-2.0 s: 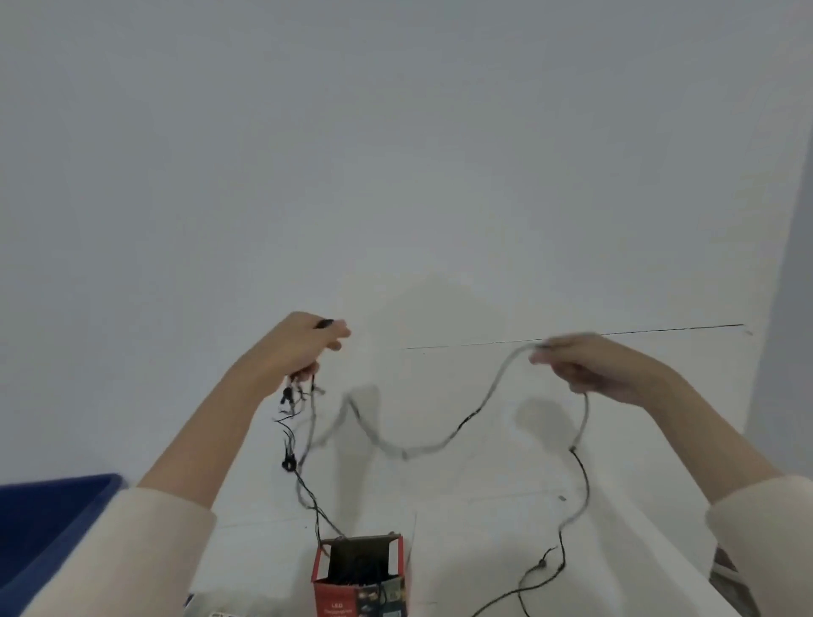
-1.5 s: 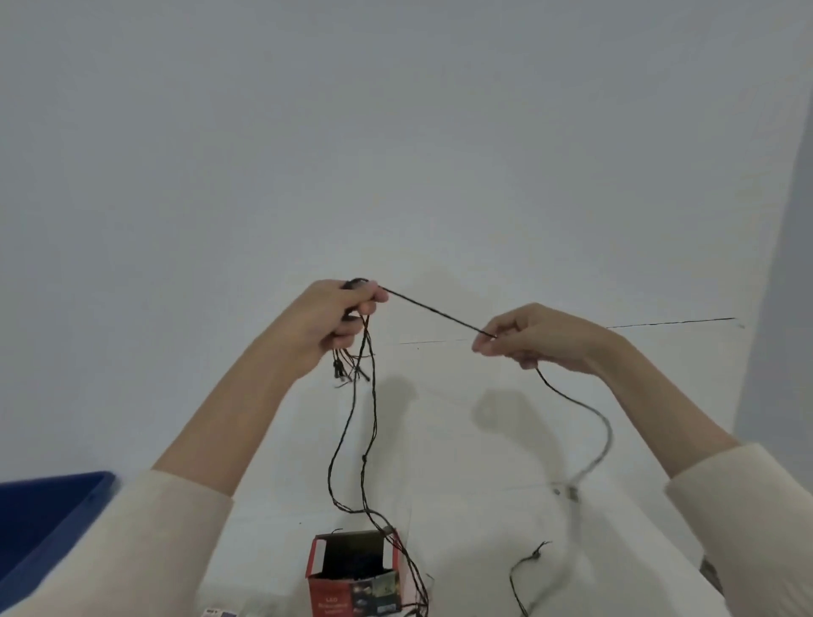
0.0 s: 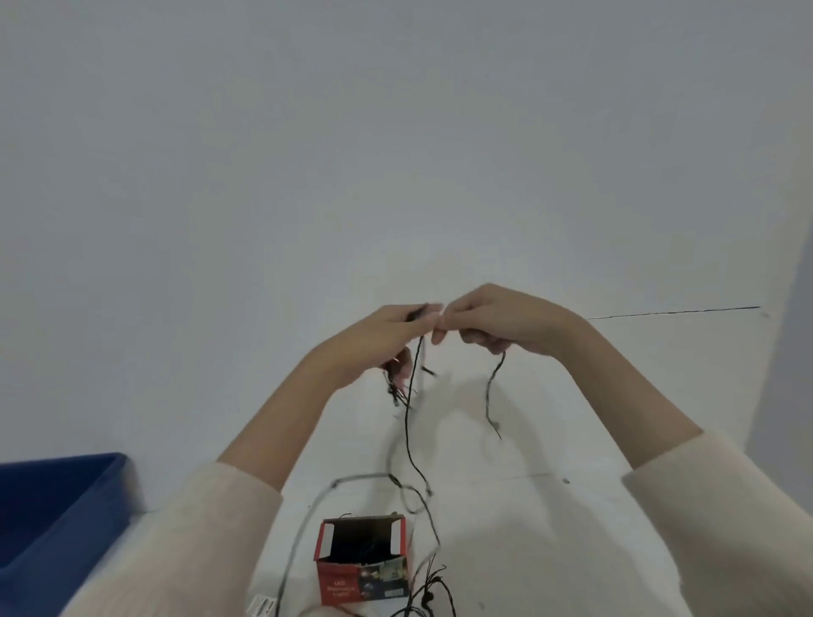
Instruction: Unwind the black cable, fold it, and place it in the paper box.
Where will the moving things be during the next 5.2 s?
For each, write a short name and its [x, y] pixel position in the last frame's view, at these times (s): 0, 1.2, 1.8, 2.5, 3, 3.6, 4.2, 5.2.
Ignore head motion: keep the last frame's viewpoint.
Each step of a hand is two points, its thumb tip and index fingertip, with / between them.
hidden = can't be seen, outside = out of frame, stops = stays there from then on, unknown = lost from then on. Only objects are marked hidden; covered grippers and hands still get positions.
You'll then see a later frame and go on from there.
black cable: [412, 439] [396, 398] [406, 324] [468, 345] [448, 298] [421, 309] [412, 310] [383, 383]
left hand: [438, 313]/[445, 329] [435, 281]/[422, 307] [272, 278]/[278, 306] [467, 234]/[487, 275] [427, 359]/[429, 365] [412, 463]/[418, 442] [424, 326]/[422, 347] [414, 285]/[406, 308]
right hand: [436, 319]/[440, 344] [389, 339]/[417, 271] [488, 254]/[478, 233] [485, 172]/[459, 170] [520, 136]/[523, 136] [453, 96]/[432, 86] [535, 128]/[532, 119] [455, 323]/[487, 266]

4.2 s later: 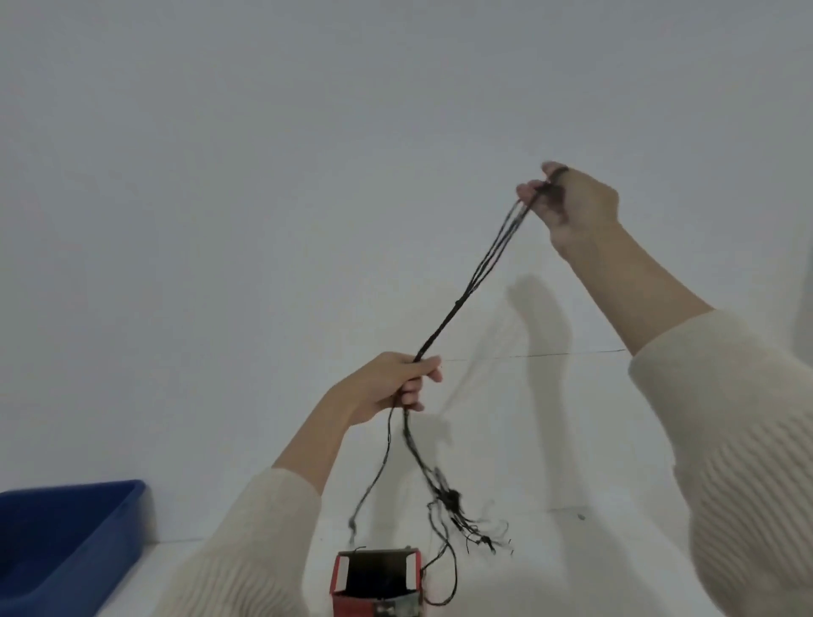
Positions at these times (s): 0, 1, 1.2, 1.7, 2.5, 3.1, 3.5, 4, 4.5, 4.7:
black cable: [432, 343] [403, 415] [398, 429] [412, 452] [412, 494] [371, 488] [327, 485] [312, 491] [385, 547] [373, 561]
left hand: [443, 359]/[441, 379] [434, 321]/[427, 342] [439, 324]/[437, 341] [351, 356]/[358, 358] [432, 439]/[414, 420] [402, 508]/[412, 511] [339, 483]/[336, 498] [328, 454]/[327, 470] [400, 562]/[408, 554] [374, 576]/[396, 579]
right hand: [543, 181]/[541, 174] [472, 357]/[500, 303] [378, 364]/[428, 302] [383, 445]/[384, 452] [406, 468]/[392, 473] [379, 461]/[372, 478] [361, 492]/[358, 498] [332, 520]/[327, 503] [424, 537]/[408, 536] [392, 565]/[384, 542]

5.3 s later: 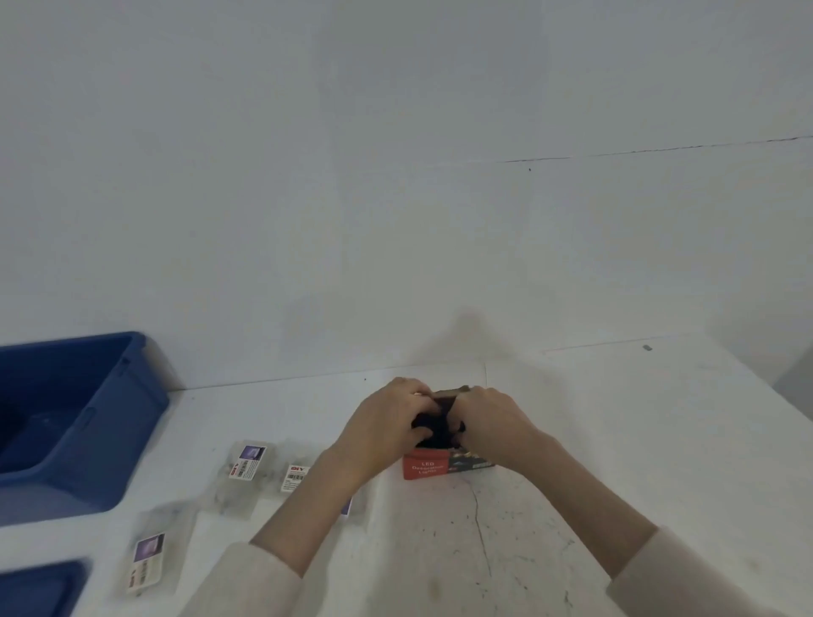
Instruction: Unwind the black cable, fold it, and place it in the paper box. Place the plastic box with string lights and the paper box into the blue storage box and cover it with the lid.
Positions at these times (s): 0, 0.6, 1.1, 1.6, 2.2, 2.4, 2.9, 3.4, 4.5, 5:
red LED lights paper box: [445, 444] [447, 433] [449, 435] [444, 434] [445, 432] [446, 434] [449, 437] [446, 436] [435, 422] [435, 422]
blue storage box: [71, 426] [71, 426] [71, 426] [71, 426] [71, 426] [71, 426] [71, 426] [71, 426] outside outside
left hand: [430, 422]/[444, 397] [453, 436]/[433, 444] [433, 373]/[421, 398] [407, 373]/[390, 354] [426, 359]/[433, 354] [425, 382]/[427, 373] [433, 433]/[431, 411] [433, 452]/[436, 433] [64, 449]/[7, 401] outside
right hand: [461, 423]/[455, 427] [466, 413]/[437, 424] [473, 380]/[474, 374] [480, 444]/[488, 430] [469, 420]/[466, 422] [477, 425]/[476, 435] [481, 424]/[474, 414] [474, 449]/[472, 428] [9, 411]/[97, 406] [110, 407]/[96, 403]

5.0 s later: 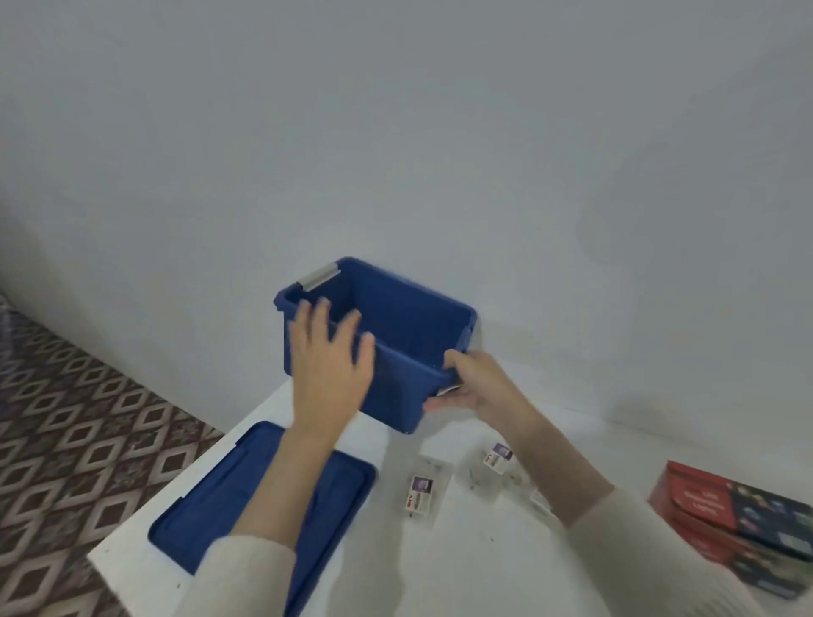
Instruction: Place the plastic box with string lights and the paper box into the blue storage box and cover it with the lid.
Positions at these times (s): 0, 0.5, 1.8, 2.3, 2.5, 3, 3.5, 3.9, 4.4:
blue storage box: [379, 341] outside outside stops
clear plastic string-light box: [423, 491] [423, 491] [423, 491] [432, 497] [435, 506] [538, 455] outside outside outside
clear plastic string-light box: [591, 536] [591, 536] [591, 536] [591, 536] [604, 526] [645, 493] outside outside outside
left hand: [363, 334]/[352, 319] [753, 499]/[757, 427] [570, 569]/[536, 507] [417, 538]/[441, 456] [421, 549]/[431, 469] [554, 522]/[554, 410] outside outside outside
right hand: [442, 369]/[432, 363] outside [667, 561]/[657, 503] [543, 528]/[583, 461] [539, 552]/[570, 463] [599, 477]/[672, 450] outside outside outside

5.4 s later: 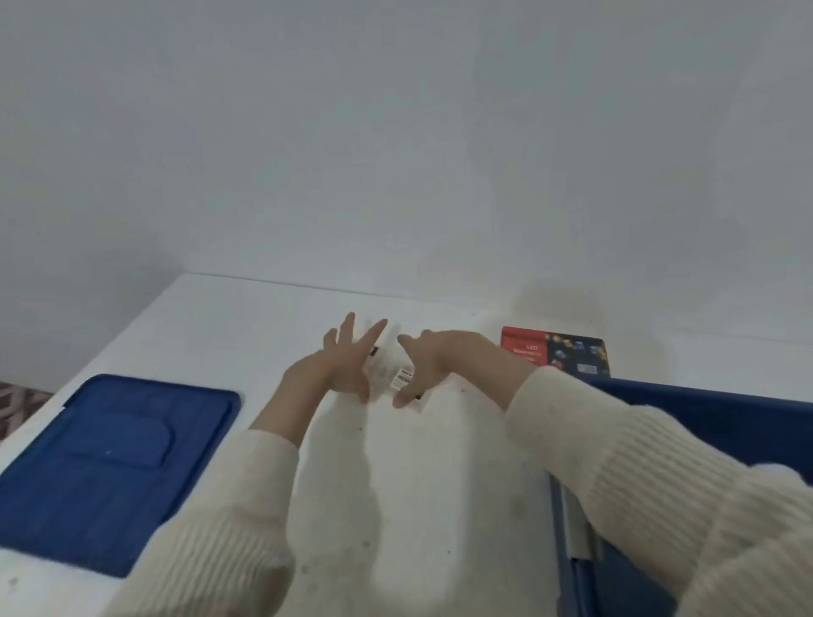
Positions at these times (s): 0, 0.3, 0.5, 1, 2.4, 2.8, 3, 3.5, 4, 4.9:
red LED lights paper box: [555, 355] [555, 355] [555, 355] [555, 355] [555, 355] [555, 355] [555, 355] [555, 355] [533, 332] [630, 491]
blue storage box: [692, 490] [692, 490] [692, 490] [692, 490] [692, 490] [692, 490] [692, 490] [734, 551] [684, 531] [555, 441]
clear plastic string-light box: [372, 356] [363, 365] [386, 356] [740, 489] [711, 613] outside outside [652, 588] stops
clear plastic string-light box: [406, 378] [401, 374] [423, 331] outside [706, 507] [704, 507] [703, 508] [578, 434] stops
left hand: [366, 395]/[381, 318] [345, 408]/[372, 343] [376, 391]/[377, 332] [753, 566]/[763, 413] outside/[671, 520] [694, 593]/[740, 565] [674, 589]/[727, 577] [580, 354]/[602, 316] [504, 349]/[516, 305] [591, 529]/[601, 442]
right hand: [393, 401]/[402, 343] [407, 396]/[405, 356] [416, 352]/[429, 315] [776, 498]/[754, 433] [703, 512]/[689, 450] [702, 514]/[698, 460] [714, 508]/[693, 463] [693, 403]/[681, 374] [643, 375]/[635, 368] [657, 382]/[619, 342]

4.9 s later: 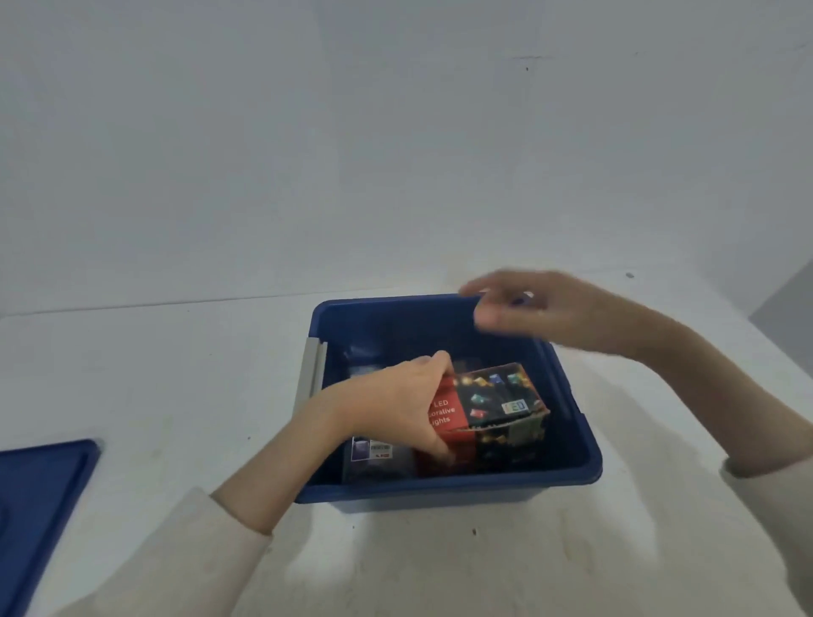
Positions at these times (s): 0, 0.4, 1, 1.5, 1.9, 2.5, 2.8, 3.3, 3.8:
red LED lights paper box: [480, 417] [471, 427] [460, 424] [463, 445] [465, 449] [275, 572] stops
blue plastic lid: [36, 515] [36, 515] [36, 515] [36, 515] [36, 515] [36, 515] [36, 515] outside hidden
left hand: [461, 460]/[464, 383] [392, 452]/[431, 416] [376, 452]/[414, 432] [383, 437]/[408, 434] [401, 376]/[424, 372] [63, 496]/[31, 476] outside [43, 505]/[55, 474] outside
right hand: [474, 317]/[452, 290] [484, 458]/[458, 391] [475, 453]/[447, 382] [482, 457]/[434, 392] [460, 464]/[440, 417] [57, 432]/[67, 407] [99, 460]/[114, 448] [137, 451]/[145, 438] [95, 458]/[102, 443]

